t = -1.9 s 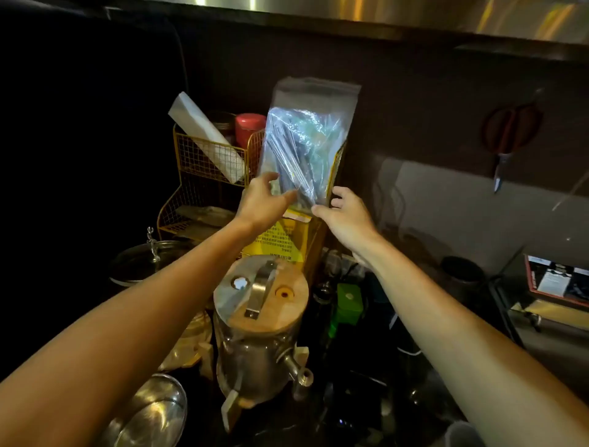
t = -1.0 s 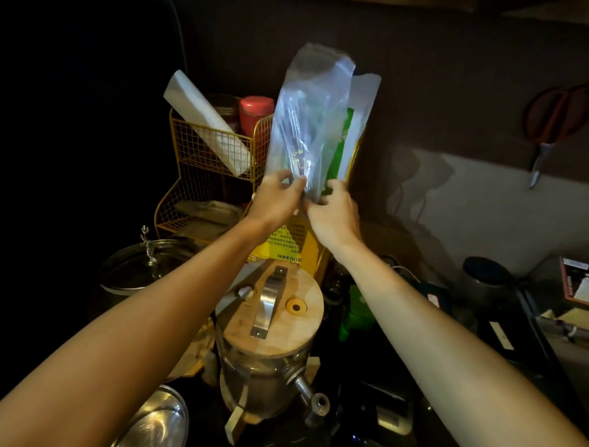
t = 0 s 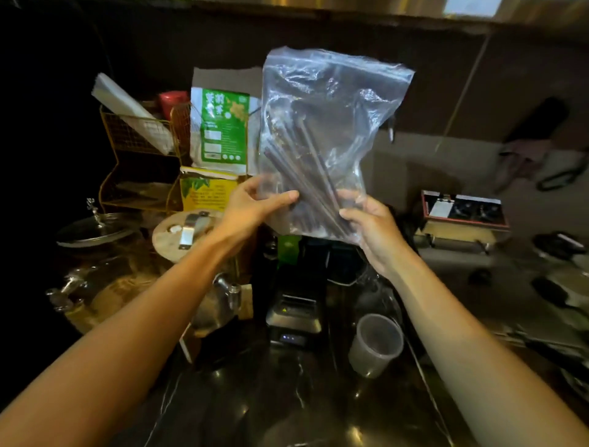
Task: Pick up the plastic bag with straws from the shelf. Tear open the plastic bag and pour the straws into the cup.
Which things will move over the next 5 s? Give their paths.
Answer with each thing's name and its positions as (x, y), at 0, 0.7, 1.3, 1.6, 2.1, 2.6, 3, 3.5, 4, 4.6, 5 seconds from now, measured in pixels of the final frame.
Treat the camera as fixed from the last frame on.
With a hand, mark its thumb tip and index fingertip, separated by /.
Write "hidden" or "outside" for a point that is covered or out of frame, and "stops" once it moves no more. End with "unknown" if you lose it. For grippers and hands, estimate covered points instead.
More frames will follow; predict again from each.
clear plastic zip bag: (324, 143) (410, 327) (394, 391) (388, 398) (398, 395) (415, 399) (440, 408) (449, 407) (445, 397) stops
bunch of wrapped brown straws: (306, 180) (394, 357) (395, 416) (389, 416) (394, 409) hidden hidden hidden hidden hidden (433, 404)
left hand: (296, 202)/(288, 188) (379, 375)/(374, 351) (381, 397)/(376, 374) (377, 398)/(374, 384) (366, 364)/(369, 360) (403, 382)/(409, 367) (426, 395)/(443, 395) (441, 413)/(444, 411) (434, 399)/(442, 412) (439, 401)/(436, 392) (403, 355)/(403, 366)
right hand: (345, 216)/(336, 198) (429, 371)/(423, 363) (417, 415)/(413, 407) (430, 387)/(424, 367) (435, 367)/(424, 358) (421, 362)/(416, 393) (434, 386)/(434, 403) (440, 401)/(443, 421) (446, 395)/(451, 419) (452, 376)/(459, 396) (486, 379)/(483, 400)

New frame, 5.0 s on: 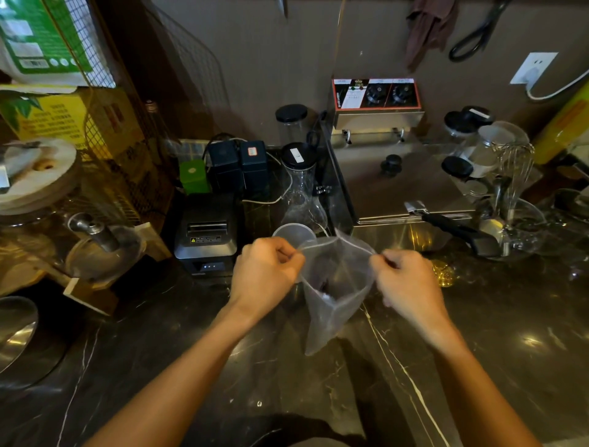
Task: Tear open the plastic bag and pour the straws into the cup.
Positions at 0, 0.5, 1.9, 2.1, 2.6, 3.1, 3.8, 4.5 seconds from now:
clear plastic zip bag: (334, 284) (317, 279) (340, 187) (342, 191) (334, 186) (320, 173) (314, 166) (308, 158)
bunch of wrapped brown straws: (326, 290) (314, 295) (363, 193) (377, 184) (353, 177) (324, 175) (291, 207) (288, 234)
left hand: (294, 254)/(295, 264) (291, 251)/(296, 259) (268, 186)/(269, 181) (271, 201)/(275, 192) (257, 207)/(259, 205) (250, 215)/(251, 214) (249, 211)/(247, 209) (247, 208)/(245, 207)
right hand: (374, 256)/(371, 275) (376, 272)/(370, 274) (401, 197)/(396, 207) (402, 195)/(400, 207) (391, 174)/(391, 186) (368, 147)/(368, 156) (365, 134)/(363, 143) (357, 132)/(356, 138)

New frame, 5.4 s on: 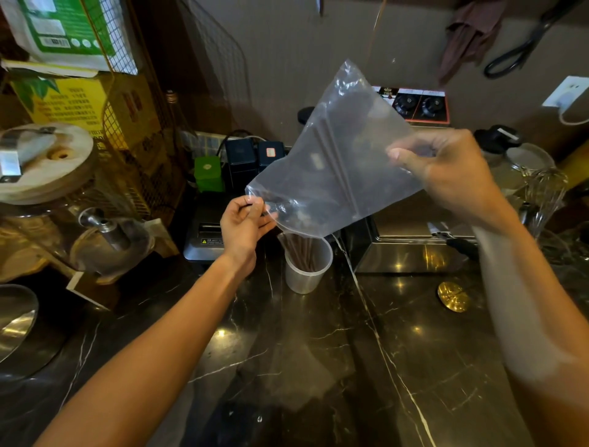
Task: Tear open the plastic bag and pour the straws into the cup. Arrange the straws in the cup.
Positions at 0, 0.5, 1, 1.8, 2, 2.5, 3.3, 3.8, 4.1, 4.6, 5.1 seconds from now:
clear plastic zip bag: (341, 159) (349, 155) (364, 147) (370, 272) (364, 316) (417, 363) (433, 360) stops
bunch of wrapped brown straws: (302, 252) (302, 252) (302, 252) (302, 252) (302, 252) (302, 252) (302, 252) (301, 245) (300, 265) (297, 287) (298, 287)
translucent plastic cup: (307, 266) (307, 266) (307, 266) (307, 266) (307, 266) (307, 266) (313, 264) (307, 265) (305, 289) (302, 309) (302, 309)
left hand: (259, 202)/(259, 199) (258, 195)/(257, 193) (268, 192)/(268, 189) (306, 243)/(298, 208) (312, 291)/(298, 258) (361, 332)/(356, 329) (310, 265)/(311, 286) (289, 267)/(288, 271) (290, 289)/(289, 296) (293, 296)/(286, 292) (293, 280)/(287, 281)
right hand: (390, 150)/(387, 152) (399, 145)/(397, 157) (418, 123)/(417, 126) (433, 293)/(422, 297) (423, 332)/(416, 337) (477, 367)/(469, 369) (394, 297)/(390, 303) (327, 261)/(324, 262) (327, 279)/(323, 285) (308, 287)/(317, 258) (301, 279)/(308, 283)

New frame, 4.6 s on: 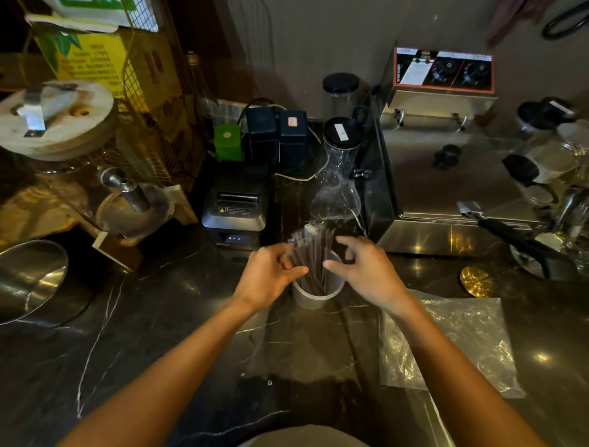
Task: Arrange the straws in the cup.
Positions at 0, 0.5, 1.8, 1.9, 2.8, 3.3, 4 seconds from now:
left hand: (307, 268)/(301, 264) (309, 252)/(302, 253) (315, 258)/(311, 250) (312, 252)/(311, 257) (313, 248)/(313, 251) (308, 238)/(301, 251) (310, 262)/(300, 251)
right hand: (323, 260)/(335, 232) (317, 252)/(324, 256) (325, 253)/(333, 257) (325, 248)/(339, 260) (345, 267)/(344, 264) (324, 250)/(324, 258) (325, 249)/(323, 254)

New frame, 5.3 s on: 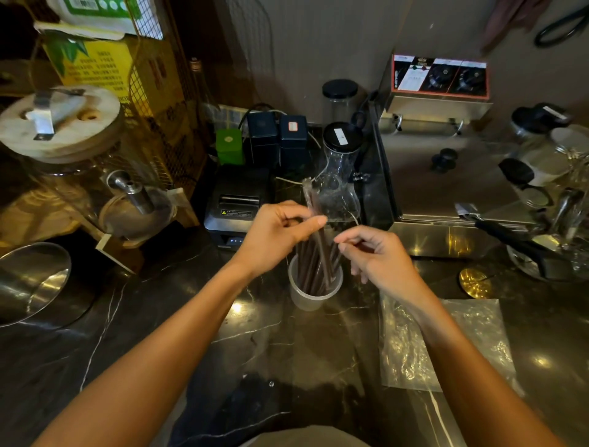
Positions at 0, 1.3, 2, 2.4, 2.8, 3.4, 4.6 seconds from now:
bunch of wrapped brown straws: (317, 253) (317, 259) (318, 259) (317, 259) (317, 259) (325, 238) (324, 210)
translucent plastic cup: (315, 282) (315, 282) (315, 282) (315, 282) (316, 282) (322, 257) (325, 235)
left hand: (319, 221)/(319, 229) (296, 234)/(296, 236) (311, 250)/(316, 244) (311, 247)/(308, 250) (307, 265)/(308, 259) (304, 242)/(309, 239) (367, 309)/(365, 313)
right hand: (342, 246)/(334, 242) (324, 234)/(331, 254) (332, 253)/(330, 248) (325, 246)/(328, 250) (330, 266)/(337, 268) (344, 242)/(344, 256) (386, 331)/(396, 337)

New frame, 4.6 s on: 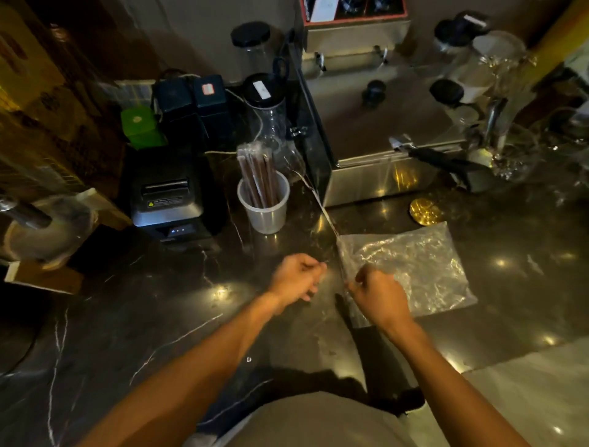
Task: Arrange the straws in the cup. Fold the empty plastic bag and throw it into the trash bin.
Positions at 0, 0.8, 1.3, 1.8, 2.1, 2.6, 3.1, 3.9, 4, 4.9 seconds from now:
clear plastic zip bag: (407, 273) (368, 257) (299, 247) (297, 308) (286, 287) (303, 292) (307, 299) (307, 289) (307, 289) (295, 283)
left hand: (324, 265)/(323, 269) (309, 255)/(309, 243) (274, 226)/(276, 228) (249, 256)/(260, 266) (244, 233)/(259, 242) (261, 262)/(269, 268) (263, 272)/(273, 283) (266, 277)/(246, 242) (265, 274)/(239, 230) (267, 249)/(267, 230)
right hand: (346, 280)/(357, 283) (364, 299)/(366, 305) (360, 209)/(350, 227) (340, 224)/(335, 236) (329, 231)/(330, 248) (344, 222)/(333, 228) (336, 259)/(330, 272) (342, 257)/(351, 233) (343, 256)/(357, 219) (333, 273)/(327, 262)

